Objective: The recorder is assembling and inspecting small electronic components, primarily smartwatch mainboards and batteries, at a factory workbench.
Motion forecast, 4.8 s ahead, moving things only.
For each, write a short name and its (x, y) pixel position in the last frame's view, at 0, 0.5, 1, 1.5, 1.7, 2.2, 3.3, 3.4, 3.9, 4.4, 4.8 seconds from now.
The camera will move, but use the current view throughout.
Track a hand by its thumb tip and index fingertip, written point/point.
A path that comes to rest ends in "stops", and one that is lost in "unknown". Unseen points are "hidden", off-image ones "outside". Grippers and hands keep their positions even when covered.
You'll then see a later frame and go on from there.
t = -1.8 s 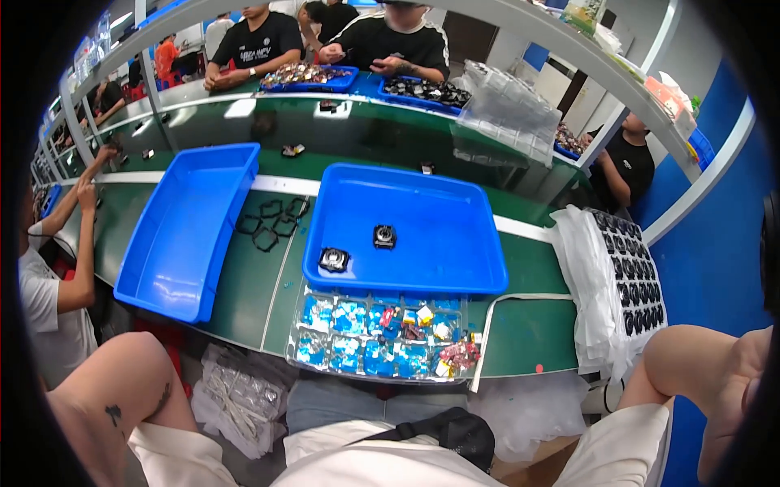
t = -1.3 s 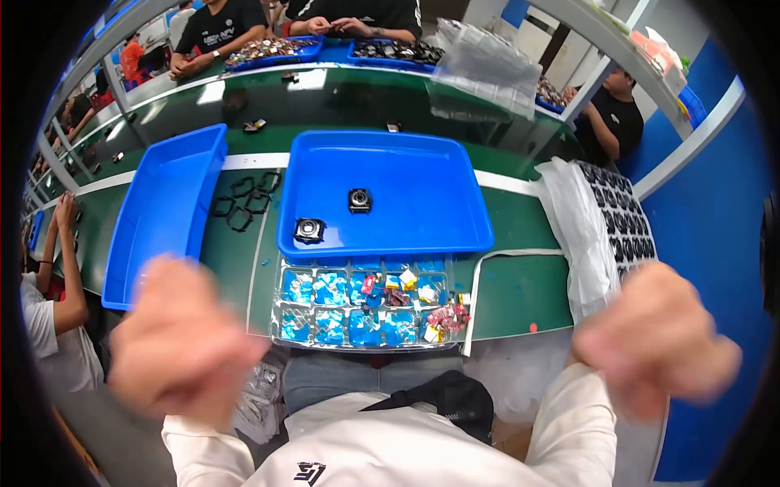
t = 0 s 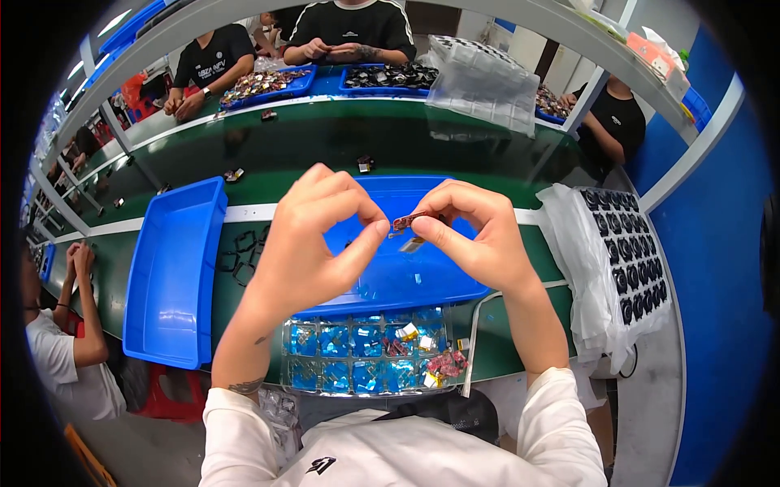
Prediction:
black smartwatch case: (354, 256) (354, 256) (354, 256) (354, 256) (354, 256) (360, 248) (394, 209) (393, 209) (409, 193) (411, 197) (418, 153)
red mainboard with battery: (406, 225) (388, 211) (373, 211) (363, 209) (346, 200) (321, 191) (353, 206) (353, 206) (396, 195) (399, 200) (416, 156)
left hand: (375, 225)/(373, 222) (382, 223)/(375, 216) (393, 226)/(391, 215) (391, 219)/(393, 215) (375, 205)/(375, 204) (357, 192)/(359, 192) (379, 207)/(379, 206) (379, 206)/(379, 206) (383, 203)/(381, 196) (391, 212)/(388, 211) (371, 182)/(349, 189)
right hand: (418, 227)/(417, 222) (422, 221)/(411, 206) (415, 214)/(413, 207) (418, 209)/(414, 222) (412, 204)/(408, 207) (367, 257)/(361, 234) (391, 217)/(383, 191) (391, 217)/(383, 192) (418, 185)/(410, 169) (409, 202)/(410, 181) (424, 148)/(422, 142)

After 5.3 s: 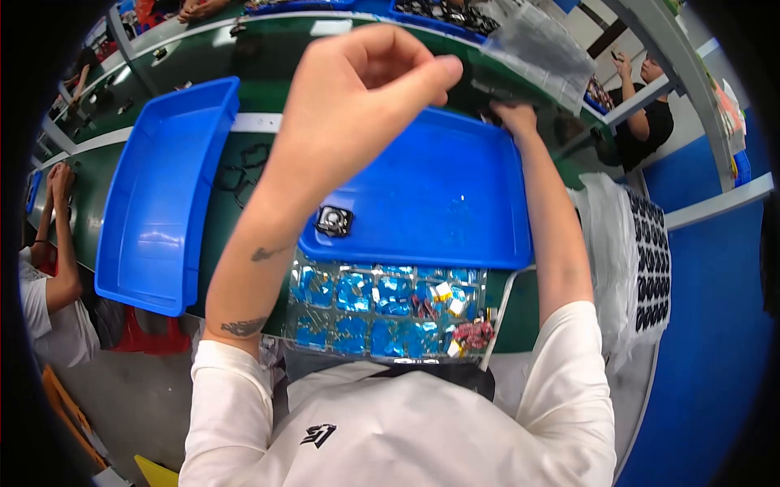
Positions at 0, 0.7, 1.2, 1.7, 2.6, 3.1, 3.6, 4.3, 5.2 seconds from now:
red mainboard with battery: (427, 308) (437, 309) (500, 170) (499, 177) (493, 172) (498, 161) (471, 167) (462, 154) (445, 140)
left hand: (461, 68)/(442, 80) (501, 149)/(479, 146) (488, 167)/(498, 152) (479, 180)/(482, 157) (478, 167)/(454, 136) (484, 159)/(467, 121) (484, 176)/(477, 160) (478, 168)/(477, 165) (475, 157)/(471, 156)
right hand: (493, 103)/(497, 107) (436, 311)/(436, 299) (504, 166)/(499, 119) (494, 170)/(471, 127) (501, 166)/(490, 131) (502, 157)/(515, 129) (503, 158)/(507, 154) (510, 175)/(503, 178) (494, 156)/(495, 161)

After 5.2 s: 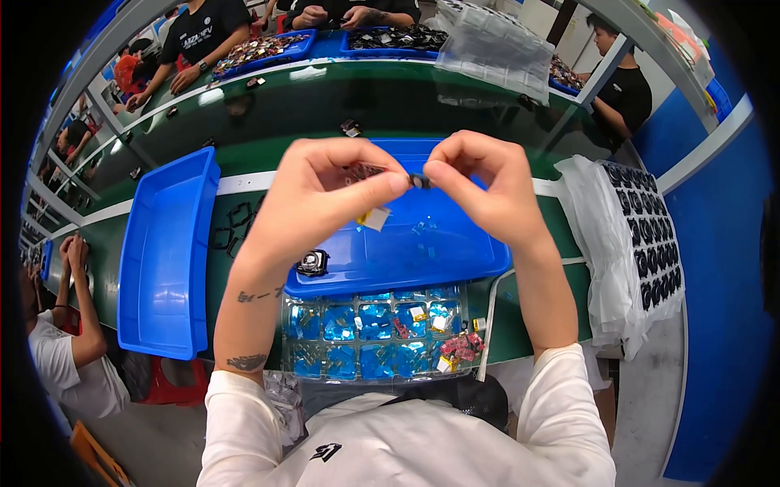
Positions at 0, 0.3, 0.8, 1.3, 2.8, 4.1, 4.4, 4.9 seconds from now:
shallow blue plastic tray: (395, 222) (395, 222) (395, 222) (395, 222) (395, 222) (395, 222) (395, 222) (390, 202)
black smartwatch case: (313, 262) (313, 262) (310, 262) (373, 182) (393, 190) (441, 108) (467, 133) hidden
red mainboard with battery: (363, 174) (326, 147) (318, 142) (297, 142) (359, 179) (436, 111) (466, 135) hidden
left hand: (396, 182)/(396, 182) (365, 154)/(366, 153) (361, 145)/(359, 147) (339, 139)/(341, 138) (381, 176)/(376, 170) (369, 134)/(349, 145) (340, 116)/(327, 132) (367, 160)/(370, 150)
right hand: (424, 174)/(431, 178) (404, 213)/(379, 192) (324, 273)/(314, 248) (348, 195)/(375, 193) (393, 175)/(369, 162) (437, 103)/(434, 100) (461, 121)/(463, 127) (487, 141)/(490, 120)

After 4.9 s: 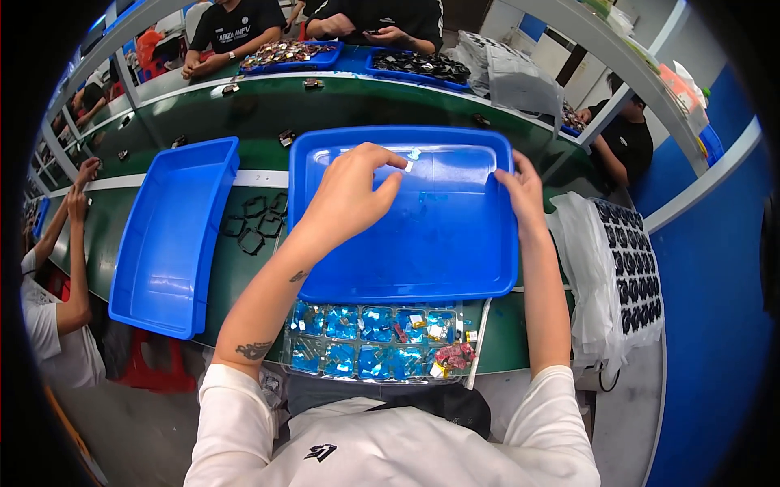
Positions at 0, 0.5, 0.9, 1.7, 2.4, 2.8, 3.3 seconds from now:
shallow blue plastic tray: (405, 215) (420, 166) (473, 158) (481, 148) (490, 148) (483, 147) (496, 147)
left hand: (395, 174)/(398, 165) (416, 192)/(461, 166) (430, 221)/(457, 209) (395, 190)/(421, 172) (461, 238)/(476, 191) (456, 262)/(485, 220) (426, 244)/(436, 195)
right hand: (497, 171)/(501, 153) (537, 132)/(549, 105) (563, 136)/(576, 112) (560, 135)/(575, 112) (570, 136)/(583, 117) (565, 132)/(578, 112) (585, 140)/(593, 120)

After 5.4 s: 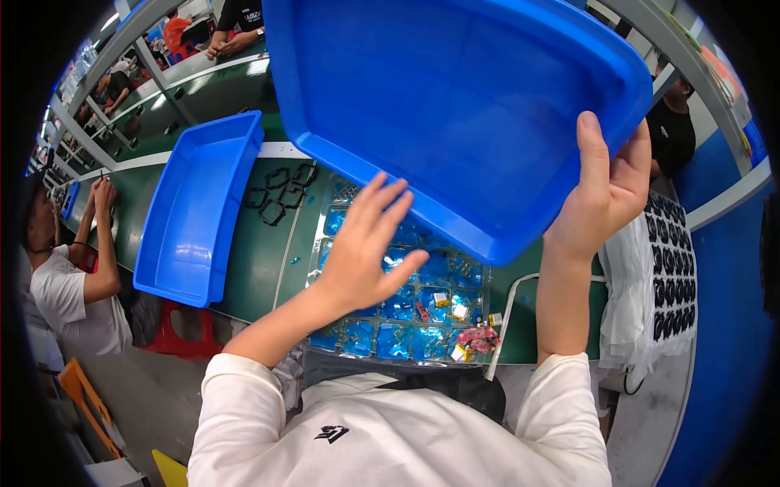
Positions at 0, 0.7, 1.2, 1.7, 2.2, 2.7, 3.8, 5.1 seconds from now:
shallow blue plastic tray: (451, 116) (470, 104) (466, 129) (466, 108) (458, 106) (448, 115) (446, 167) (427, 199)
left hand: (416, 251)/(406, 197) (362, 270)/(370, 255) (310, 218)/(330, 180) (335, 217)/(318, 188) (430, 219)/(430, 175) (399, 255)/(387, 250) (361, 355)/(355, 330) (329, 290)/(335, 280)
right hand: (591, 113)/(615, 91) (608, 99)/(618, 84) (603, 122)/(605, 104) (611, 110)/(614, 92) (603, 112)/(607, 94) (591, 108)/(593, 94) (547, 146)/(540, 141) (486, 312)/(494, 305)

